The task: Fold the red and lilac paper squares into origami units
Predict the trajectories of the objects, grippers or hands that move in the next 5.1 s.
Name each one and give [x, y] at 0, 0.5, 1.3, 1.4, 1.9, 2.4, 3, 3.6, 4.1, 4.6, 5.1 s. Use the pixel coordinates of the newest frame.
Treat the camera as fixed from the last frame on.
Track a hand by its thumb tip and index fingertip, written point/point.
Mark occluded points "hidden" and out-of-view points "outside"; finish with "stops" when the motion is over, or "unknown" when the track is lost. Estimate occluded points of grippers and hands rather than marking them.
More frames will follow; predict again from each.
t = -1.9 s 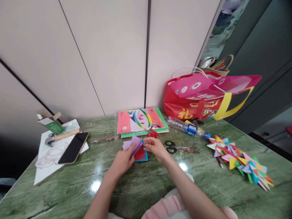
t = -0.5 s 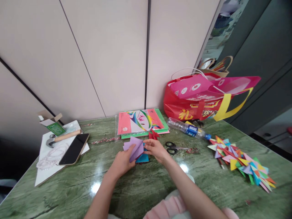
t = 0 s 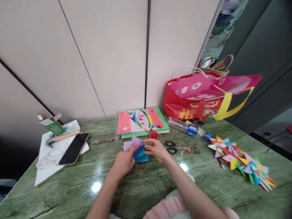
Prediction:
stack of colored paper squares: [137, 151] [136, 151] [137, 151] [137, 150] [136, 150] [136, 150] [136, 150] [115, 138] [128, 151] [133, 154] [131, 154]
lilac paper square: hidden hidden [147, 136] [150, 128] [150, 127] [151, 128] [150, 129] [149, 129] [140, 145] hidden hidden
lilac paper square: [136, 144] [136, 146] [129, 143] [129, 144] [131, 145] [130, 145] [130, 145] [128, 146] [126, 147] [127, 148] [128, 149]
left hand: [132, 157]/[137, 145] [132, 157]/[135, 144] [132, 157]/[136, 149] [135, 163]/[136, 150] [133, 161]/[136, 154] [133, 161]/[135, 155] [133, 160]/[135, 155] [114, 143]/[112, 147] [126, 160]/[130, 159] unknown
right hand: [144, 147]/[144, 143] [141, 143]/[143, 146] [155, 138]/[152, 136] [159, 134]/[157, 132] [159, 132]/[158, 131] [160, 132]/[158, 131] [159, 132]/[157, 131] [157, 134]/[155, 132] [144, 155]/[141, 157] [144, 150]/[142, 148] [139, 177]/[137, 145]

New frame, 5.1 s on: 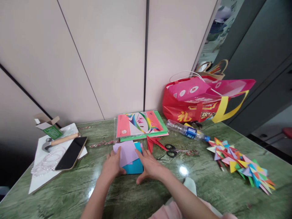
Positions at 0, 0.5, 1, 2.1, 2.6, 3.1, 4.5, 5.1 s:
lilac paper square: [127, 153] [132, 151] [132, 151] [132, 151] [132, 151] [133, 149] [136, 150] [136, 150]
left hand: [122, 174]/[120, 148] [125, 166]/[127, 153] [126, 163]/[127, 157] [129, 164]/[130, 161] unknown
right hand: [139, 182]/[136, 148] [141, 173]/[137, 149] [143, 166]/[138, 151] [142, 176]/[141, 169] [141, 169]/[138, 162] [143, 157]/[139, 151] [138, 150]/[141, 144] [138, 151]/[140, 144]

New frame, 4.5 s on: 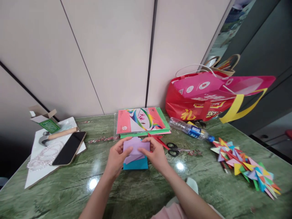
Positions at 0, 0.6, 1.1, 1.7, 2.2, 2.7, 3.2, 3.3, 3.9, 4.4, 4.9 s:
left hand: [133, 147]/[132, 138] [133, 147]/[132, 142] [132, 146]/[132, 142] [132, 146]/[131, 143] [132, 146]/[131, 142] [132, 146]/[131, 141] [132, 146]/[131, 142] [132, 146]/[131, 142] [132, 147]/[132, 144] [133, 146]/[131, 139] [143, 151]/[142, 148]
right hand: [139, 149]/[142, 142] [139, 149]/[141, 142] [140, 148]/[141, 143] [140, 147]/[141, 143] [141, 146]/[142, 143] [141, 146]/[142, 143] [141, 146]/[142, 143] [141, 146]/[142, 143] [141, 145]/[141, 144] [142, 144]/[143, 146] [144, 143]/[143, 145]

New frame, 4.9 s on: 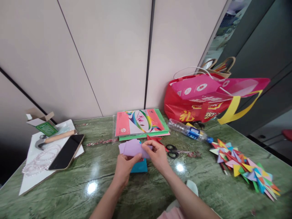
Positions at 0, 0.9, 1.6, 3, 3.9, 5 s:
left hand: [142, 154]/[141, 151] [137, 153]/[137, 150] [134, 151]/[135, 145] [132, 151]/[134, 147] [129, 148]/[130, 143] [132, 150]/[130, 139]
right hand: [143, 145]/[143, 147] [144, 145]/[144, 146] [144, 145]/[144, 147] [137, 161]/[139, 142] [140, 153]/[142, 148] [138, 159]/[140, 142]

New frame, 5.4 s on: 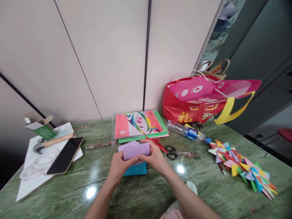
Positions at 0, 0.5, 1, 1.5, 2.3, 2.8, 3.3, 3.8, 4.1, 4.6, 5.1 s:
lilac paper square: [136, 151] [136, 151] [136, 153] [123, 146] [139, 149] [136, 151] [135, 151] [135, 152] [131, 154] [130, 153] [126, 151]
left hand: [138, 159]/[136, 155] [138, 157]/[135, 154] [136, 158]/[134, 155] [125, 151]/[122, 147] [117, 147]/[114, 145] [127, 148]/[129, 152] [127, 147]/[129, 151] [127, 148]/[132, 149] [131, 154]/[131, 148] [130, 153]/[131, 148] [126, 150]/[125, 147]
right hand: [139, 157]/[141, 142] [139, 157]/[140, 143] [139, 158]/[140, 144] [143, 149]/[146, 141] [140, 154]/[143, 142] [140, 156]/[140, 144] [142, 153]/[137, 146] [139, 156]/[137, 155] [138, 159]/[135, 160] [140, 159]/[134, 161] [133, 163]/[130, 159]

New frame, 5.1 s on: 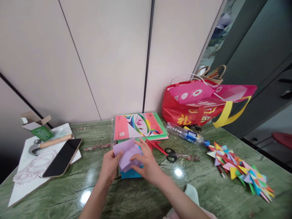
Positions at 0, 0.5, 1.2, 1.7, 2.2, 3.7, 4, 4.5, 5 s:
lilac paper square: [127, 153] [121, 149] [126, 151] [129, 149] [128, 148] [132, 147] stops
right hand: [134, 166]/[131, 161] [124, 168]/[118, 163] [128, 167]/[124, 163] [131, 155]/[131, 156] [130, 159]/[129, 153] [135, 146]/[143, 137] [133, 149]/[131, 148] [130, 152]/[132, 147] [131, 151]/[132, 147]

